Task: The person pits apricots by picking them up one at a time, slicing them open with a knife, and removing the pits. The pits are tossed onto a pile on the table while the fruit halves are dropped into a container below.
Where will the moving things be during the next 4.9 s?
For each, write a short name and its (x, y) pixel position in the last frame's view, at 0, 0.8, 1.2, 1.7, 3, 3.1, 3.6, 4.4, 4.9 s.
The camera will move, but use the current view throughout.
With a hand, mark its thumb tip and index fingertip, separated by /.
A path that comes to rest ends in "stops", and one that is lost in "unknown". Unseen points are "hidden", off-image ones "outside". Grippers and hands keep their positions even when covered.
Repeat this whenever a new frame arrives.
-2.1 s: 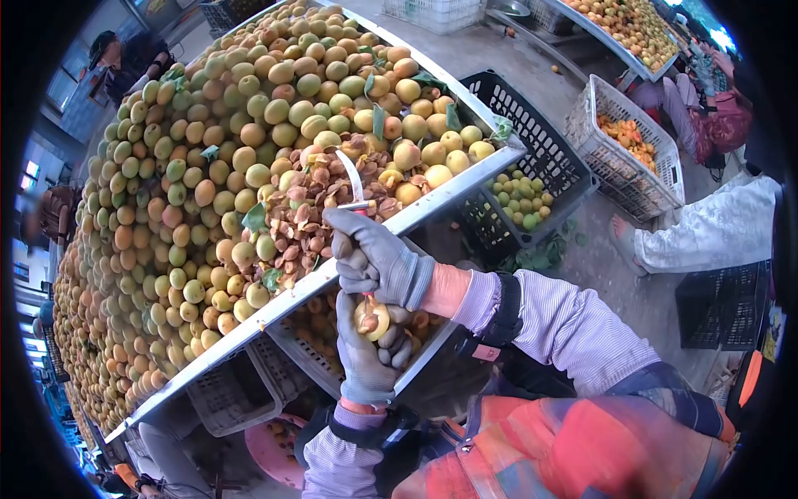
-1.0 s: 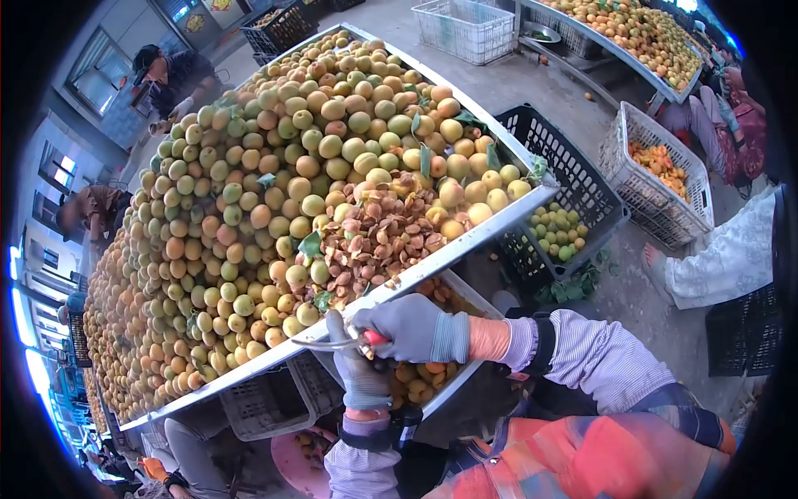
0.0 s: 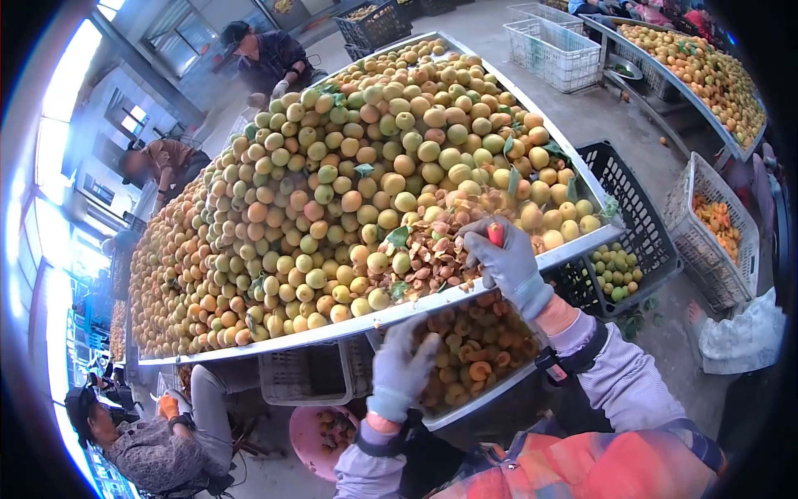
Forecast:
red-handled curved knife: (495, 232) (465, 269) (458, 288) (462, 299) (456, 315) (455, 317) (453, 318) (451, 327) (450, 325)
yellow-orange apricot: hidden (295, 289) (396, 295) (414, 305) (425, 303) stops
left hand: (433, 336)/(421, 319) (302, 290)/(287, 279) (404, 304)/(391, 267) (411, 317)/(408, 279) (417, 312)/(429, 279) (423, 309)/(427, 282) (431, 311)/(429, 285) (400, 302)/(434, 289) (402, 301)/(444, 296)
right hand: (468, 239)/(468, 236) (444, 278)/(446, 284) (440, 294)/(451, 312) (452, 312)/(459, 331) (442, 326)/(461, 345) (441, 327)/(459, 347) (439, 329)/(463, 346) (437, 334)/(457, 351) (435, 336)/(460, 351)

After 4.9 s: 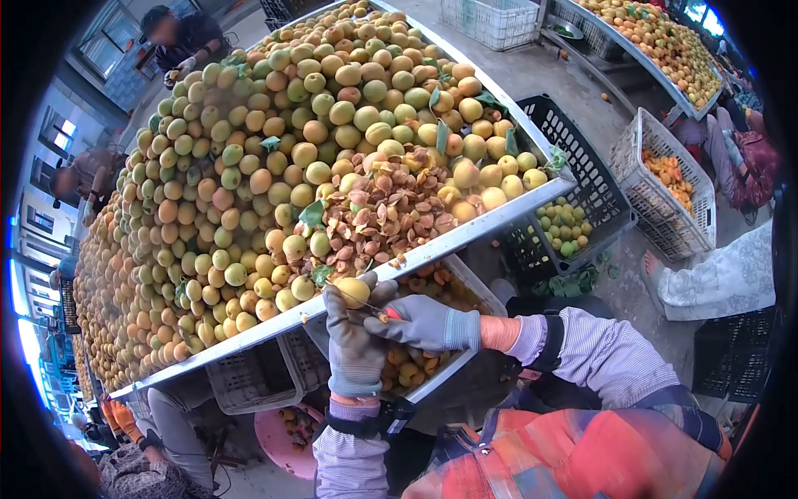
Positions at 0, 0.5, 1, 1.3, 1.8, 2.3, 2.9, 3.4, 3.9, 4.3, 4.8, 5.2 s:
red-handled curved knife: (384, 312) (384, 307) (386, 304) (387, 311) (396, 266) (384, 271) (384, 253) (393, 256) (445, 193) (455, 210) (433, 235) (455, 208)
yellow-orange apricot: (350, 293) (349, 287) (356, 290) (346, 292) (380, 300) (364, 300) (384, 296) (373, 295) (386, 301) (434, 311) stops
left hand: (324, 290)/(372, 277) (337, 293)/(358, 277) (327, 290)/(374, 283) (326, 294)/(365, 281) (394, 306)/(361, 277) (359, 307)/(362, 287) (350, 312)/(364, 308) (389, 310)/(362, 273) (397, 312)/(378, 274) (446, 327)/(432, 287) (445, 321)/(440, 299) (441, 320)/(428, 287)
right hand: (368, 327)/(402, 339) (368, 322)/(392, 336) (370, 323)/(397, 329) (368, 333)/(386, 334) (375, 277)/(393, 288) (359, 279)/(372, 287) (378, 266)/(366, 280) (382, 270)/(387, 296) (429, 199)/(404, 215) (426, 212)/(413, 246) (397, 250)/(403, 274) (431, 207)/(426, 239)

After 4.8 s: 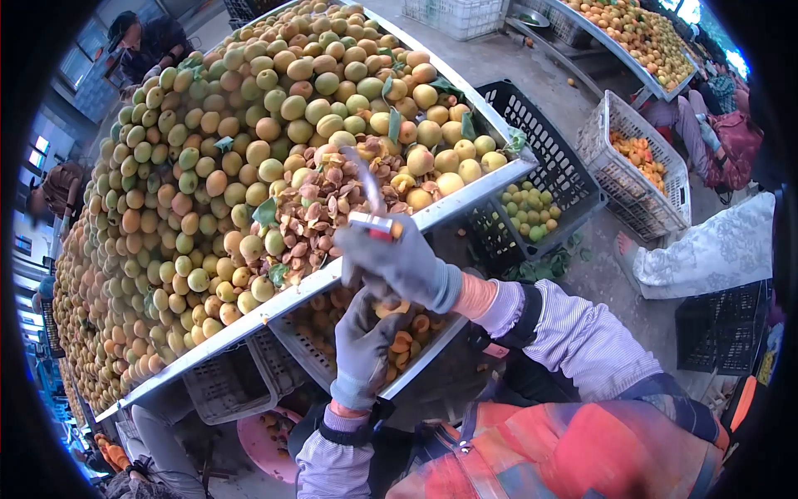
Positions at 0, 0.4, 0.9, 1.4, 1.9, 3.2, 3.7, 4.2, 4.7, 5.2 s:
red-handled curved knife: (378, 223) (405, 195) (404, 180) (433, 153) (433, 154) (371, 206) (344, 249) (330, 265) (344, 243) (335, 264)
yellow-orange apricot: (390, 306) (387, 303) (388, 296) (303, 272) (248, 257) hidden hidden hidden hidden hidden
yellow-green apricot: hidden hidden hidden hidden hidden hidden (200, 279) (264, 281) (310, 284) (321, 293)
left hand: (403, 314)/(396, 291) (399, 312)/(383, 279) (373, 307)/(381, 283) (286, 264)/(299, 244) (236, 236)/(240, 223) (220, 286)/(209, 277) (208, 294)/(193, 267) (276, 288)/(257, 260) (323, 295)/(304, 262) (333, 306)/(320, 270)
right hand: (340, 241)/(349, 266) (380, 195)/(376, 228) (375, 177)/(366, 216) (406, 144)/(390, 182) (408, 145)/(394, 183) (346, 206)/(351, 246) (316, 255)/(327, 288) (310, 281)/(323, 292) (331, 259)/(352, 273) (325, 281)/(347, 298)

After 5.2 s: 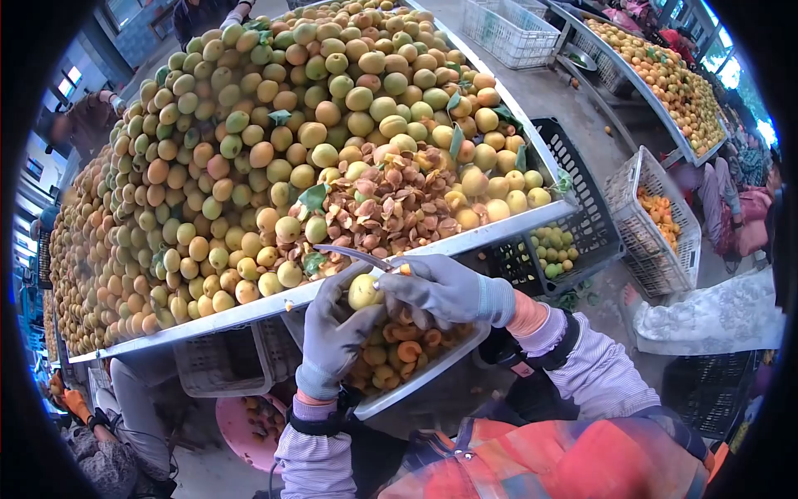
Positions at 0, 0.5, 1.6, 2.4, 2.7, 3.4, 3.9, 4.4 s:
right hand: (383, 282)/(392, 303) (385, 287)/(399, 305) (390, 284)/(410, 308) (389, 280)/(403, 303) (389, 283)/(403, 304) (385, 293)/(397, 295) (385, 292)/(390, 293) (390, 279)/(407, 326)

